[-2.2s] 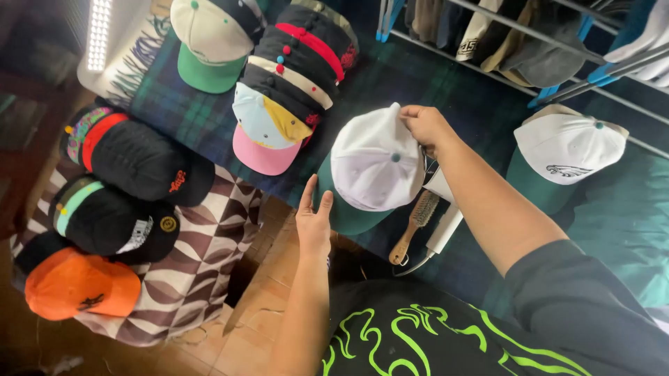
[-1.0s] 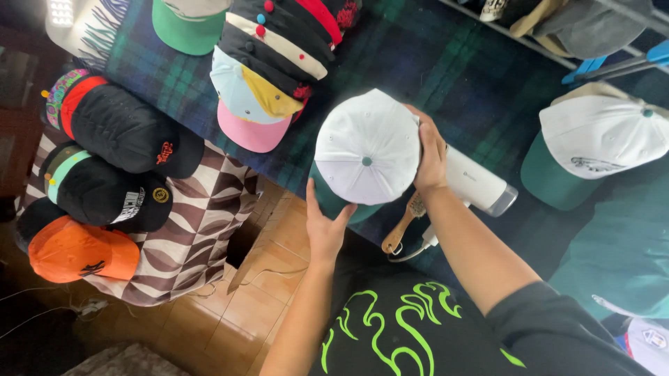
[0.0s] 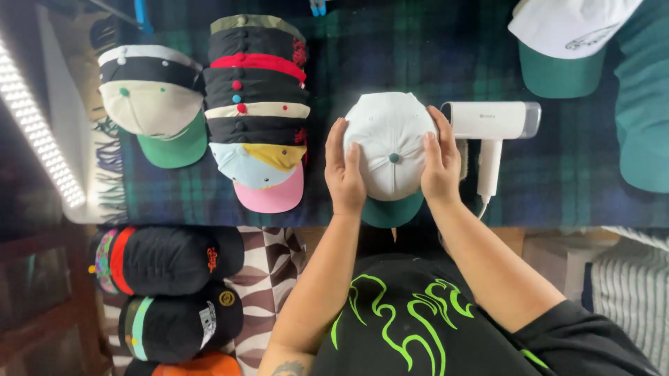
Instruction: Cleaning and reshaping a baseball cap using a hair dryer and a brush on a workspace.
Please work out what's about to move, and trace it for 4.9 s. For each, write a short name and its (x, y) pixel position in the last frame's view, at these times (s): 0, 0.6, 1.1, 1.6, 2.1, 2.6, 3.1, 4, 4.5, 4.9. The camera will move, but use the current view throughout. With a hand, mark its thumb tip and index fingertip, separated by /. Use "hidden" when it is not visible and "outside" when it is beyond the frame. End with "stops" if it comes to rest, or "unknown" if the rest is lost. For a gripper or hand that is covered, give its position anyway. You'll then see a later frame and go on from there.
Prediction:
left hand: (354, 145)/(342, 122) (352, 136)/(349, 114) (377, 114)/(390, 99) (363, 103)/(377, 92) (334, 139)/(349, 129) (337, 136)/(347, 116) (339, 131)/(351, 112) (374, 106)/(375, 91) (393, 114)/(388, 89) (393, 128)/(391, 102)
right hand: (430, 136)/(433, 111) (430, 145)/(436, 119) (404, 131)/(407, 107) (417, 131)/(414, 109) (444, 168)/(440, 143) (426, 134)/(425, 106) (438, 135)/(430, 108) (423, 103)/(422, 85) (409, 113)/(413, 86) (393, 138)/(399, 105)

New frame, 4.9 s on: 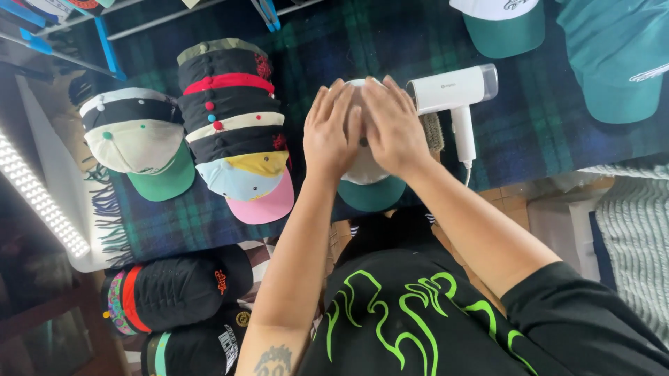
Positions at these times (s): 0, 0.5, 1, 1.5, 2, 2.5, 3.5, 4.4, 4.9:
wooden bristle brush: hidden hidden hidden hidden (435, 148) (457, 149) (374, 162) (352, 90) (432, 113)
left hand: (360, 109)/(353, 86) (341, 123)/(344, 102) (339, 127)/(340, 106) (328, 135)/(329, 114) (328, 161)/(310, 138) (368, 141)/(365, 116) (332, 141)/(316, 118) (297, 148)/(308, 128) (331, 125)/(322, 111)
right hand: (364, 119)/(362, 87) (368, 124)/(366, 96) (388, 124)/(382, 97) (404, 128)/(404, 99) (434, 183)/(438, 156) (484, 187)/(483, 149) (397, 190)/(383, 165) (380, 104)/(378, 100) (450, 137)/(445, 113)

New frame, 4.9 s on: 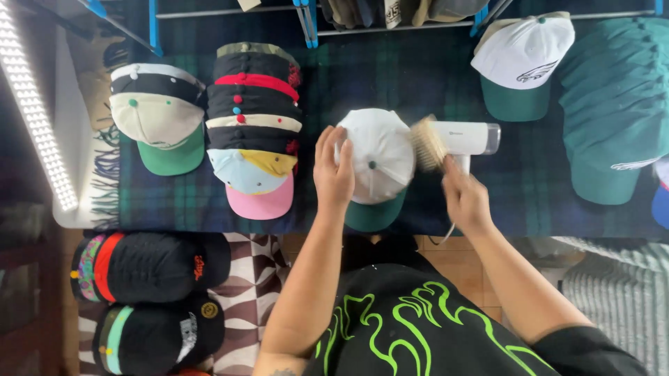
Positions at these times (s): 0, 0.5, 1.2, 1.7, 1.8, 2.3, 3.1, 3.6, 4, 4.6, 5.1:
white baseball cap with dark green brim: (375, 167) (369, 167) (364, 170) (372, 165) (372, 165) (372, 164) (373, 164) (375, 165) (370, 164) (370, 157) (375, 150)
wooden bristle brush: (437, 154) (408, 117) (420, 136) (378, 253) (394, 246) (358, 260) (362, 243) (356, 240) (400, 231) (440, 203) (361, 211)
left hand: (346, 143)/(340, 128) (366, 138)/(358, 118) (374, 141)/(367, 120) (388, 151)/(382, 124) (388, 152)/(380, 124) (387, 153)/(380, 126) (386, 151)/(380, 122) (386, 151)/(383, 125) (382, 150)/(380, 126) (330, 236)/(324, 230) (359, 215)/(346, 209)
right hand: (448, 178)/(448, 156) (426, 135)/(418, 117) (428, 166)/(428, 143) (377, 280)/(384, 259) (387, 273)/(400, 253) (355, 284)/(363, 264) (363, 264)/(362, 249) (374, 258)/(348, 237) (419, 250)/(400, 236) (474, 215)/(455, 219) (390, 217)/(361, 221)

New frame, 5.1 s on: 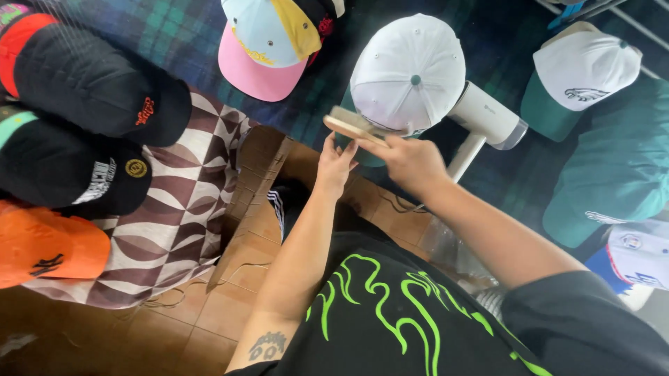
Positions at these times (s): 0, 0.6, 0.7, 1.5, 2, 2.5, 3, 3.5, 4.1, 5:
white baseball cap with dark green brim: (403, 86) (408, 88) (407, 87) (401, 109) (406, 103) (410, 97) (407, 103) (398, 103) (383, 92) (379, 89)
wooden bristle brush: (366, 133) (453, 147) (404, 129) (333, 111) (331, 71) (358, 25) (488, 65) (413, 165) (434, 148) (364, 227)
left hand: (356, 140)/(343, 130) (351, 143)/(340, 131) (350, 142)/(339, 131) (350, 143)/(340, 129) (350, 142)/(342, 126) (348, 136)/(339, 114) (350, 133)/(347, 113) (355, 126)/(347, 97) (350, 126)/(345, 100) (347, 126)/(343, 100)
right hand: (391, 153)/(360, 142) (483, 165)/(454, 153) (440, 137)/(406, 135) (383, 87)/(347, 119) (363, 68)/(372, 63) (368, 12)/(368, 22) (505, 75)/(502, 69) (400, 180)/(414, 172) (417, 172)/(435, 158) (353, 247)/(370, 233)

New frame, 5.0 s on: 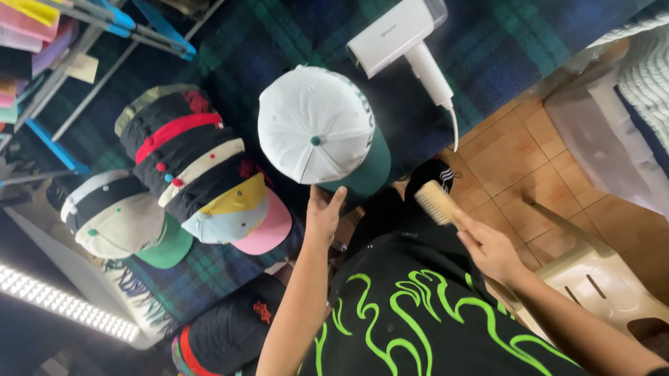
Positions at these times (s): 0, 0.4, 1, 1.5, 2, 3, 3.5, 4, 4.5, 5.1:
white baseball cap with dark green brim: (323, 133) (315, 130) (322, 128) (326, 129) (332, 129) (331, 125) (337, 124) stops
wooden bristle brush: (446, 212) (383, 111) (389, 194) (333, 118) (265, 107) (270, 78) (352, 87) (409, 150) (347, 191) (430, 170)
left hand: (342, 186)/(319, 171) (340, 186)/(322, 172) (342, 186)/(321, 172) (342, 188)/(325, 175) (341, 189)/(333, 180) (337, 190)/(327, 177) (342, 187)/(329, 176) (343, 187)/(334, 178) (309, 196)/(331, 195) (323, 184)/(336, 188)
right hand: (461, 234)/(456, 211) (386, 138)/(391, 108) (407, 209)/(397, 197) (363, 122)/(361, 121) (296, 96)/(273, 100) (271, 68)/(266, 63) (382, 89)/(359, 65) (426, 177)/(419, 153) (377, 194)/(355, 194) (449, 190)/(439, 183)

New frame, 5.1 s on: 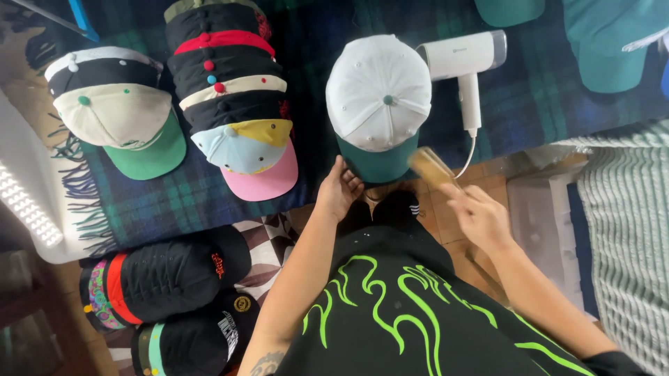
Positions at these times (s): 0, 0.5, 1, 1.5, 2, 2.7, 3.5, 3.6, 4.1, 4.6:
wooden bristle brush: (441, 179) (406, 165) (384, 162) (369, 157) (371, 151) (394, 171) (401, 75) (415, 43) (469, 133) (506, 119)
left hand: (340, 157)/(351, 165) (361, 167)/(361, 167) (371, 174)/(364, 174) (369, 174)/(360, 170) (370, 173)/(359, 167) (359, 166)/(359, 163) (342, 151)/(347, 151) (340, 149)/(344, 151) (338, 140)/(343, 148) (335, 142)/(338, 151)
right hand: (450, 202)/(445, 192) (442, 168)/(419, 175) (419, 169)/(397, 170) (403, 177)/(379, 170) (403, 177)/(375, 168) (421, 192)/(397, 188) (418, 106)/(410, 75) (423, 75)/(428, 41) (471, 159)/(475, 140) (505, 135)/(507, 128)

